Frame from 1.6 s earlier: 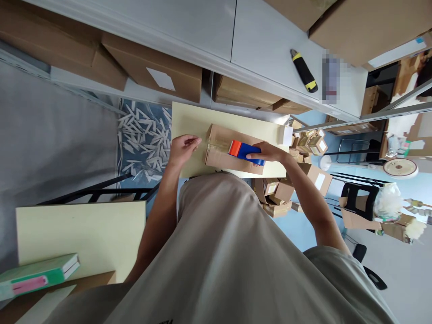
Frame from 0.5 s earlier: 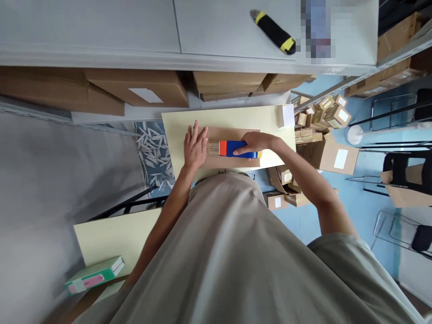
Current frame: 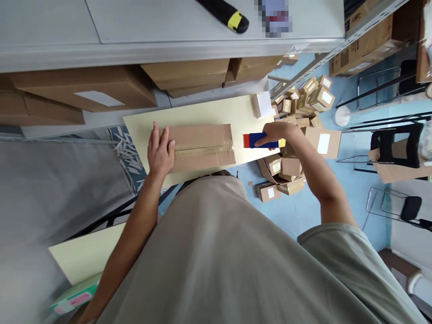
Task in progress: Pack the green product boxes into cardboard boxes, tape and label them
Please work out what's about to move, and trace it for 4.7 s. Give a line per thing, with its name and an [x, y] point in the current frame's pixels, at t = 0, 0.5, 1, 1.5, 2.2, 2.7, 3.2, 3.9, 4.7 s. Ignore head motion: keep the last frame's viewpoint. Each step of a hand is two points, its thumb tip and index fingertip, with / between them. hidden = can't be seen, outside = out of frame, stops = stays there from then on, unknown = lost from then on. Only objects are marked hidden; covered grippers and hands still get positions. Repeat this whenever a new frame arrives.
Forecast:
orange and blue tape dispenser: [263, 140] [254, 137] [255, 141] [255, 141] [256, 140] [268, 191] [278, 191] [274, 177] [252, 155]
left hand: [177, 142]/[170, 127] [175, 144]/[153, 129] [189, 146]/[155, 144] unknown
right hand: [253, 145]/[264, 141] [244, 144]/[247, 143] [218, 141]/[232, 133] [231, 139]/[227, 136] [250, 145]/[252, 141] [267, 193]/[261, 186] [279, 194]/[270, 188] [272, 178]/[273, 172] [249, 160]/[252, 153]

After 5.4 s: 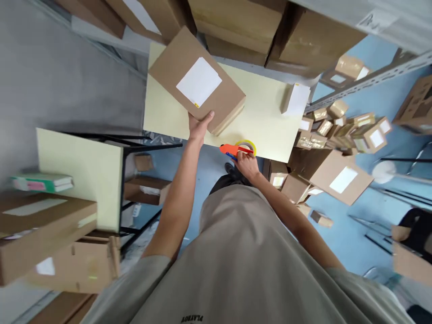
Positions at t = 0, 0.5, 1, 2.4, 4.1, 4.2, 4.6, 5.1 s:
brown cardboard box: [198, 83] [200, 84] [202, 85] [201, 100] [182, 101] [181, 99] [165, 97] [165, 97]
orange and blue tape dispenser: [238, 151] [269, 118] [252, 118] [267, 122] [240, 88] [240, 85] [240, 64] outside
right hand: [234, 159]/[240, 154] [262, 125]/[269, 122] [251, 127]/[253, 117] [262, 130]/[268, 125] [233, 88]/[234, 94] unknown

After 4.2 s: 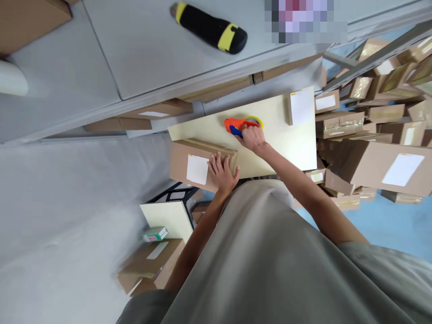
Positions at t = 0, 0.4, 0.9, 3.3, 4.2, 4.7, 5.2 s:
brown cardboard box: [202, 165] [192, 173] [192, 173] [205, 162] [217, 169] [226, 150] [226, 155]
orange and blue tape dispenser: [239, 127] [233, 134] [130, 44] [142, 48] stops
left hand: [238, 167]/[228, 156] [221, 162]/[208, 144] [139, 138]/[133, 120] unknown

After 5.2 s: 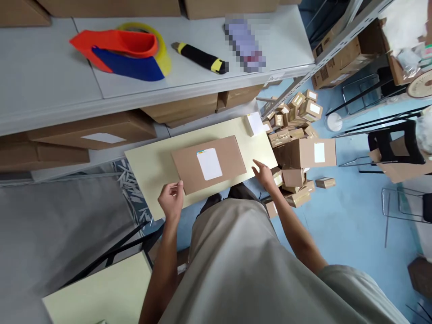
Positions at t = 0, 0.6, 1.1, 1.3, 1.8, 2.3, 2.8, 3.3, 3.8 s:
white shipping label: hidden [253, 123] [253, 122] [254, 123] [260, 123] [262, 139] [270, 156] [252, 157] [215, 174]
left hand: [179, 182]/[178, 184] [235, 157]/[233, 157] [246, 154]/[245, 155] [250, 152]/[248, 153] [254, 142]/[249, 129] [251, 145]/[250, 132] [263, 140]/[257, 137] [247, 161]/[243, 166] [210, 198]/[213, 197]
right hand: [252, 167]/[251, 160] [250, 119]/[245, 113] [250, 115]/[246, 114] [253, 115]/[248, 117] [267, 129]/[261, 132] [266, 146]/[264, 150] [274, 164]/[274, 163] [256, 140]/[258, 143] [218, 157]/[226, 156]

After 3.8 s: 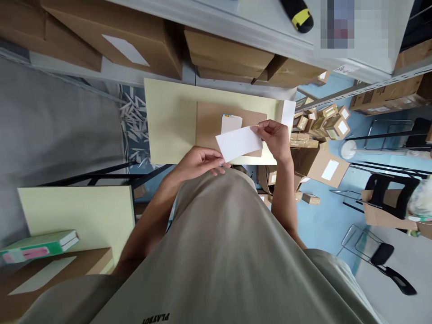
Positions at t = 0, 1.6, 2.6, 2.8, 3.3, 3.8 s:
white shipping label: [239, 143] [185, 157] [251, 160] [244, 152] [225, 154] [235, 146]
left hand: [230, 162]/[228, 164] [185, 167]/[181, 169] [111, 92]/[111, 107] [187, 124]/[192, 134] [226, 136]/[220, 139] [232, 127]/[225, 133]
right hand: [252, 126]/[256, 130] [186, 170]/[192, 165] [254, 166]/[254, 170] [244, 167]/[243, 168] [233, 168]/[231, 163] [249, 151]/[249, 150]

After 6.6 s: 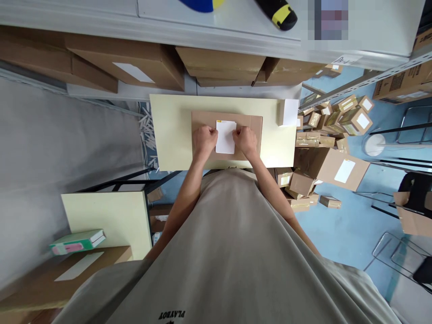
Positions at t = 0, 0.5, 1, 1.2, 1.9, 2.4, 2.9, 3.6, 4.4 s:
brown cardboard box: [227, 136] [227, 136] [227, 136] [227, 136] [227, 136] [227, 136] [227, 136] [227, 136] [286, 211]
white shipping label: [225, 137] [226, 136] [226, 137] [224, 136] [224, 138] [226, 142] [226, 142] [226, 142] [300, 207]
left hand: [218, 130]/[219, 134] [217, 132]/[219, 135] [215, 132]/[218, 134] [214, 132]/[216, 133] [216, 137]/[217, 127] [221, 155]/[225, 135] [216, 153]/[224, 137] [215, 171]/[220, 151] [277, 193]/[278, 182]
right hand: [235, 132]/[234, 136] [237, 132]/[235, 137] [234, 130]/[238, 128] [220, 139]/[227, 122] [217, 143]/[220, 124] [223, 167]/[230, 150] [225, 145]/[230, 130] [232, 168]/[243, 153] [295, 240]/[290, 230]

